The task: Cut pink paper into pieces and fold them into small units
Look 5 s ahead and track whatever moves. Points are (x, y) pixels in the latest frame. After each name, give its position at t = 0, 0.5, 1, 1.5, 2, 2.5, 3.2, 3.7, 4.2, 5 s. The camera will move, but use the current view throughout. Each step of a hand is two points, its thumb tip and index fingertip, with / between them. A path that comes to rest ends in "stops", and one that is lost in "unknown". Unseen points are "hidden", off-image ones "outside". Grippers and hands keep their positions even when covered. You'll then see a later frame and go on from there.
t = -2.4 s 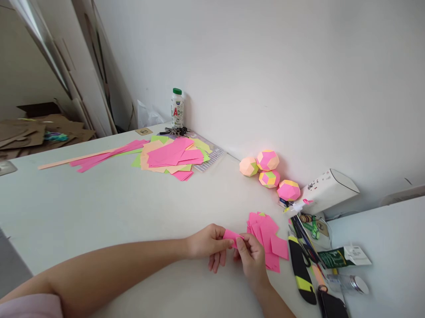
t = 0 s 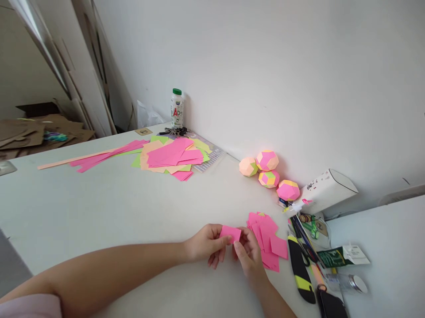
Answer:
small pink paper piece: (230, 234) (231, 236) (239, 237) (231, 235) (231, 235) (231, 235) (232, 235) (231, 235) (231, 233) (228, 235)
left hand: (236, 237)/(231, 247) (233, 249)/(230, 246) (232, 242)/(226, 239) (230, 219)/(228, 237) (231, 224)/(226, 236) (231, 225)/(226, 236) (231, 225)/(228, 235) (231, 225)/(227, 235) (233, 230)/(228, 234) (231, 226)/(232, 230)
right hand: (235, 241)/(234, 234) (232, 245)/(230, 251) (241, 242)/(238, 247) (232, 242)/(234, 254) (232, 240)/(232, 254) (232, 240)/(230, 252) (233, 239)/(230, 251) (232, 239)/(229, 249) (233, 238)/(228, 246) (230, 246)/(227, 237)

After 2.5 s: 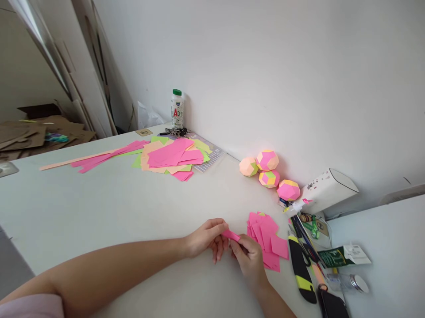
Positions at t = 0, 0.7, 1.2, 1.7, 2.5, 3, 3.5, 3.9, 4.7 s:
left hand: (231, 225)/(227, 236) (232, 225)/(228, 234) (232, 225)/(228, 234) (233, 229)/(229, 234) (231, 225)/(232, 230) (233, 224)/(228, 232) (232, 221)/(227, 235) (232, 225)/(227, 239) (233, 239)/(230, 243)
right hand: (232, 240)/(231, 252) (233, 239)/(231, 250) (233, 239)/(230, 248) (234, 238)/(229, 246) (231, 245)/(227, 237) (232, 245)/(235, 227) (230, 246)/(229, 233) (234, 241)/(229, 244) (235, 240)/(233, 242)

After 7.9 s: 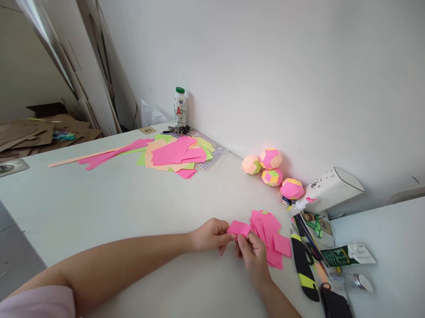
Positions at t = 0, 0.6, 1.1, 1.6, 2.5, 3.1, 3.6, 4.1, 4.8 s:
left hand: (237, 236)/(231, 245) (238, 236)/(232, 245) (238, 233)/(233, 239) (236, 239)/(230, 243) (236, 238)/(232, 241) (233, 240)/(232, 243) (230, 242)/(230, 246) stops
right hand: (240, 235)/(240, 247) (240, 235)/(239, 247) (238, 237)/(236, 245) (236, 239)/(234, 244) (238, 235)/(240, 247) (237, 238)/(238, 247) (235, 244)/(234, 246) (238, 244)/(237, 244) (235, 240)/(234, 246)

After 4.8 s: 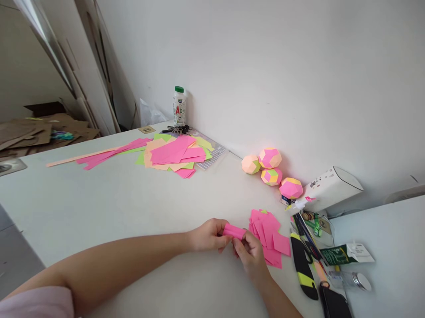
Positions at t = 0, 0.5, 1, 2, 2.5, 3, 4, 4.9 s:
left hand: (230, 242)/(230, 243) (230, 241)/(228, 240) (236, 233)/(225, 227) (234, 228)/(235, 225) (234, 230)/(230, 239) (235, 236)/(229, 234) (236, 231)/(228, 229) (236, 221)/(228, 231)
right hand: (234, 239)/(233, 246) (241, 238)/(240, 243) (240, 236)/(237, 241) (243, 235)/(241, 228) (240, 234)/(239, 243) (239, 235)/(238, 239) (238, 237)/(239, 240) (235, 240)/(231, 238)

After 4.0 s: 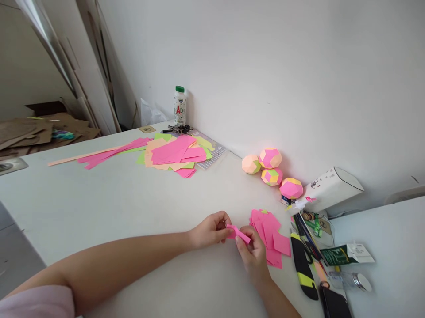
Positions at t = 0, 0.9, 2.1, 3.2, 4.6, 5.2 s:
left hand: (236, 230)/(228, 228) (236, 220)/(228, 230) (236, 236)/(236, 241) (237, 236)/(234, 241) stops

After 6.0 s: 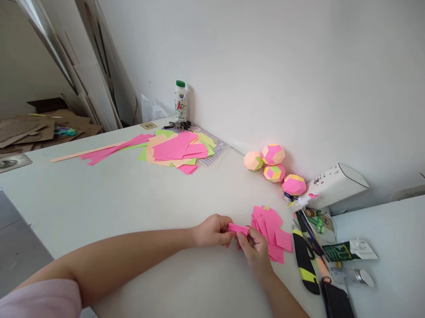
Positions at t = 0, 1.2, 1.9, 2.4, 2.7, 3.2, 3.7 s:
left hand: (233, 237)/(231, 240) (234, 235)/(238, 235) (234, 235)/(230, 232) (239, 226)/(227, 220) (238, 225)/(232, 223) (239, 235)/(237, 237) (238, 234)/(231, 227)
right hand: (239, 234)/(239, 242) (245, 232)/(242, 233) (244, 233)/(242, 238) (244, 233)/(244, 242) (247, 235)/(246, 232) (242, 232)/(240, 238) (239, 237)/(243, 246)

